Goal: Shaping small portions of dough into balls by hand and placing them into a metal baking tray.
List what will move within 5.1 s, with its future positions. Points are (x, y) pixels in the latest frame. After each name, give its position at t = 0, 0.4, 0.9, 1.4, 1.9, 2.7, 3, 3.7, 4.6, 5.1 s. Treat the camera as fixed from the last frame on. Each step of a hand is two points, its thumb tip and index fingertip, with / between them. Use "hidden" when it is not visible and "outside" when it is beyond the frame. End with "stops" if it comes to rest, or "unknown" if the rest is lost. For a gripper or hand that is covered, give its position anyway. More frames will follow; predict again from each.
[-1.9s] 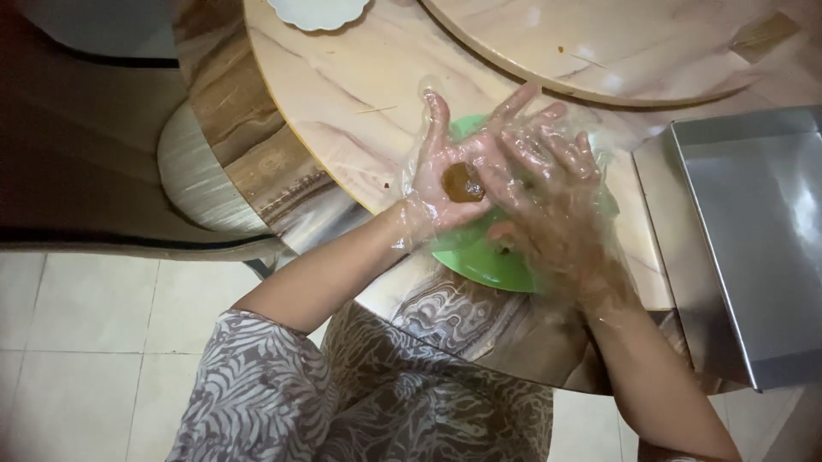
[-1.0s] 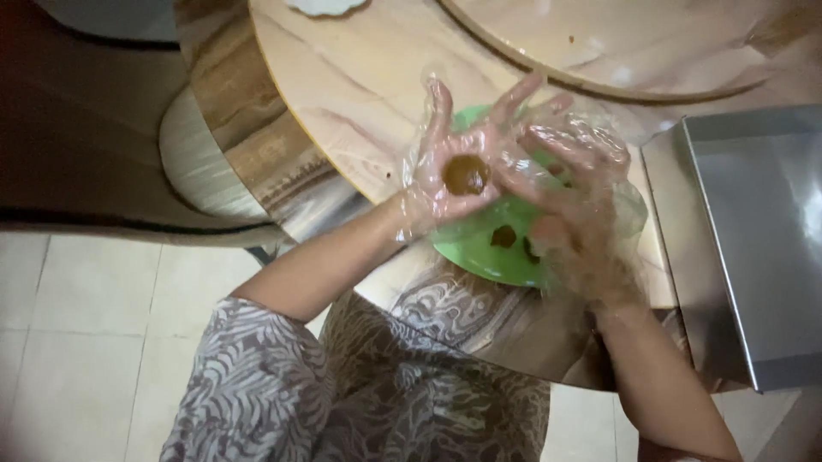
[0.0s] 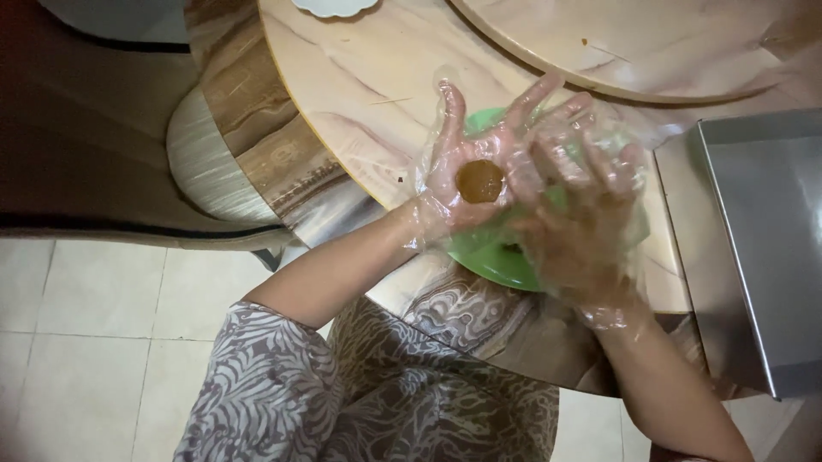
brown dough piece: (479, 181) (484, 190) (494, 203) (543, 190) (485, 173) (484, 171) (484, 170) (492, 183) (497, 175) (496, 170)
left hand: (444, 79)/(555, 73) (459, 91)/(570, 82) (483, 102)/(576, 104) (492, 103)/(582, 108) (465, 82)/(584, 85) (467, 83)/(571, 74) (452, 73)/(562, 67) (458, 86)/(579, 88) (457, 83)/(563, 76) (440, 84)/(559, 73)
right hand: (500, 213)/(507, 170) (519, 226)/(493, 173) (493, 212)/(505, 173) (537, 189)/(574, 204) (512, 227)/(528, 174) (485, 217)/(466, 172) (512, 204)/(521, 156) (515, 185)/(513, 156) (474, 238)/(464, 193) (469, 241)/(470, 185)

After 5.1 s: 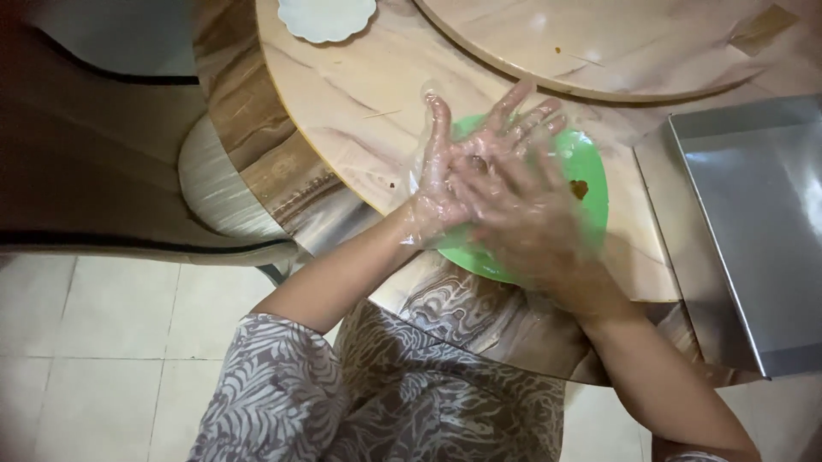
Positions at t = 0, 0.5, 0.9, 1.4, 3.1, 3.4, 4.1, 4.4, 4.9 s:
brown dough piece: (477, 166) (468, 170) (479, 179) (494, 190) (462, 181) (469, 169) (482, 176) (477, 177) (495, 192)
left hand: (422, 90)/(529, 74) (429, 87)/(530, 73) (459, 97)/(561, 106) (525, 167)/(510, 165) (423, 92)/(528, 76) (420, 87)/(526, 75) (431, 95)/(537, 85) (431, 98)/(530, 86) (456, 115)/(546, 109)
right hand: (454, 231)/(453, 180) (486, 245)/(491, 206) (465, 231)/(464, 173) (485, 224)/(486, 182) (459, 221)/(460, 164) (576, 235)/(579, 233) (493, 183)/(503, 152) (487, 192)/(498, 160) (489, 192)/(494, 183)

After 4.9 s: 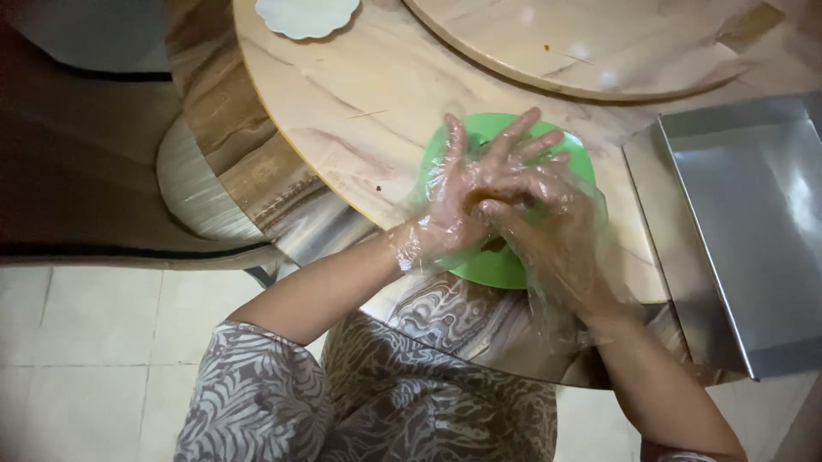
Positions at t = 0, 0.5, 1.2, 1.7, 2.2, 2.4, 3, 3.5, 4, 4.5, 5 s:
brown dough piece: (487, 200) hidden hidden (473, 206) (500, 193) (469, 189) (466, 194) (465, 199) (467, 198) (461, 206) (463, 204)
left hand: (445, 120)/(537, 113) (426, 114)/(526, 97) (427, 110)/(534, 96) (442, 152)/(541, 157) (458, 136)/(542, 131) (455, 126)/(550, 127) (417, 104)/(514, 86) (425, 103)/(531, 102) (427, 109)/(525, 102) (418, 104)/(525, 101) (426, 106)/(529, 105)
right hand: (481, 201)/(487, 191) (450, 236)/(455, 198) (460, 229)/(442, 188) (469, 221)/(489, 180) (499, 207)/(510, 209) (476, 223)/(464, 209) (451, 264)/(446, 204) (514, 196)/(485, 152) (464, 213)/(467, 177) (466, 236)/(463, 185) (480, 218)/(478, 188)

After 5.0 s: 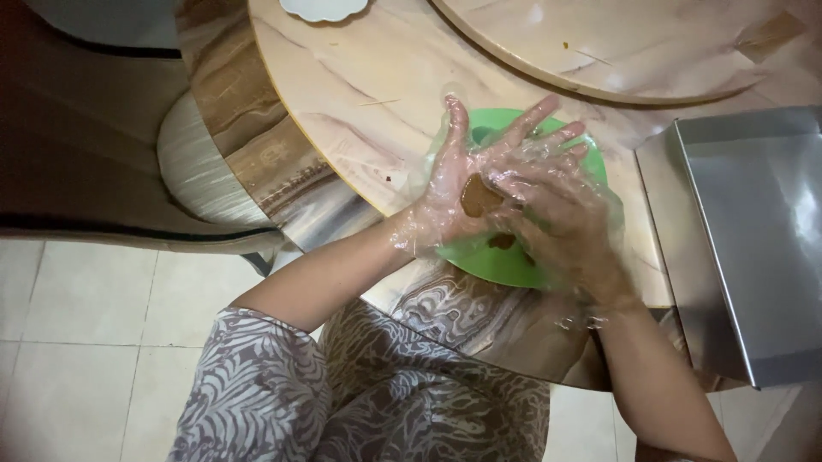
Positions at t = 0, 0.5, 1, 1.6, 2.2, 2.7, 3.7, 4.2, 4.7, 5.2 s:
brown dough piece: (480, 196) (487, 203) (480, 205) (507, 217) (481, 178) (483, 182) (485, 201) (487, 185) stops
left hand: (450, 94)/(554, 99) (463, 98)/(567, 109) (451, 106)/(547, 103) (490, 125)/(555, 141) (454, 100)/(550, 100) (445, 90)/(550, 88) (462, 107)/(562, 117) (448, 104)/(554, 106) (446, 94)/(553, 92) (454, 97)/(555, 93)
right hand: (496, 212)/(498, 180) (500, 215)/(504, 169) (477, 226)/(466, 173) (504, 226)/(500, 202) (492, 228)/(487, 197) (492, 238)/(489, 162) (482, 214)/(486, 181) (487, 290)/(478, 182) (470, 259)/(458, 176) (550, 195)/(541, 175)

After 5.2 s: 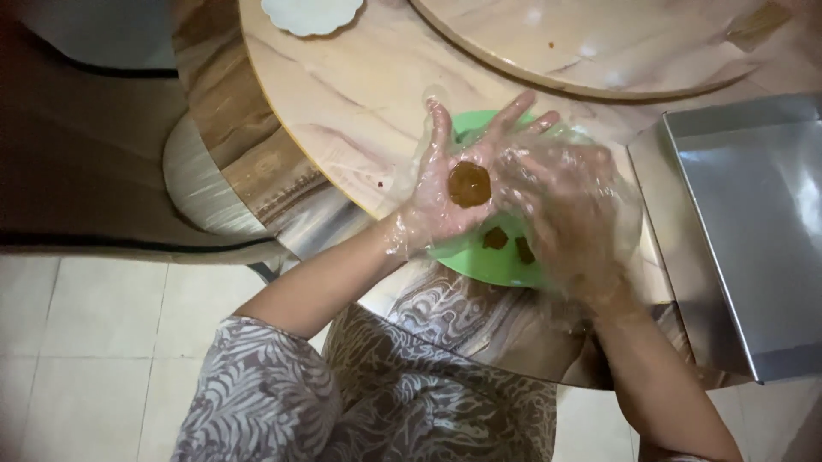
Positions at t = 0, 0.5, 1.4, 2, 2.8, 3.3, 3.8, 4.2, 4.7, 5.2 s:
brown dough piece: (469, 185) (485, 205) (452, 185) (466, 195) (483, 207) (495, 174) (465, 175) (482, 182) (483, 182) (470, 173)
left hand: (432, 101)/(533, 92) (455, 118)/(539, 123) (424, 96)/(524, 94) (413, 97)/(517, 88) (459, 119)/(545, 120) (453, 114)/(551, 122) (420, 94)/(522, 88) (437, 102)/(537, 107) (435, 102)/(536, 112) (417, 95)/(528, 100)
right hand: (538, 193)/(527, 174) (483, 199)/(494, 199) (449, 246)/(454, 162) (448, 259)/(429, 201) (485, 211)/(499, 179) (515, 170)/(515, 146) (478, 212)/(474, 163) (523, 186)/(496, 166) (522, 184)/(510, 207) (491, 222)/(487, 232)

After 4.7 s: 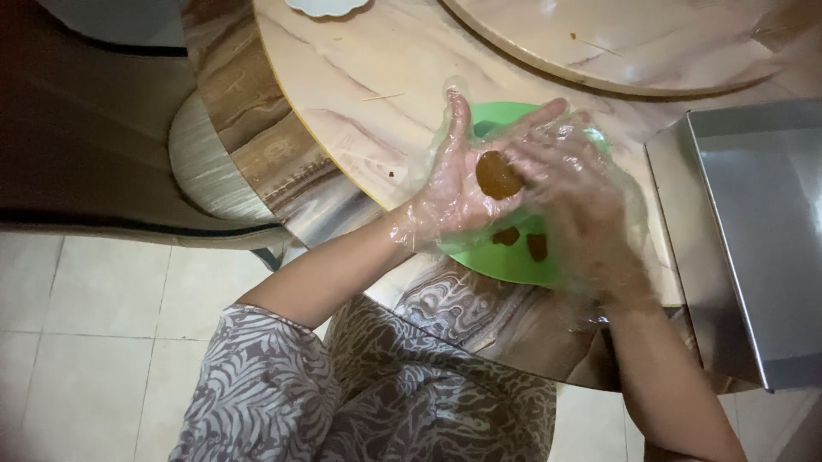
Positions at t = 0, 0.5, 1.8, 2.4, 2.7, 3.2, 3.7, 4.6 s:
brown dough piece: (500, 175) (487, 165) hidden (496, 183) (513, 196) (503, 173) (479, 180) (486, 205)
left hand: (454, 90)/(558, 104) (436, 82)/(552, 90) (503, 91)/(568, 123) (475, 102)/(575, 114) (496, 121)/(554, 189) (466, 105)/(562, 118) (441, 85)/(548, 85) (464, 100)/(564, 111)
right hand: (541, 178)/(527, 201) (508, 216)/(503, 225) (532, 200)/(513, 173) (522, 206)/(518, 195) (503, 198)/(511, 185) (536, 159)/(529, 156) (495, 206)/(492, 165) (508, 200)/(484, 207)

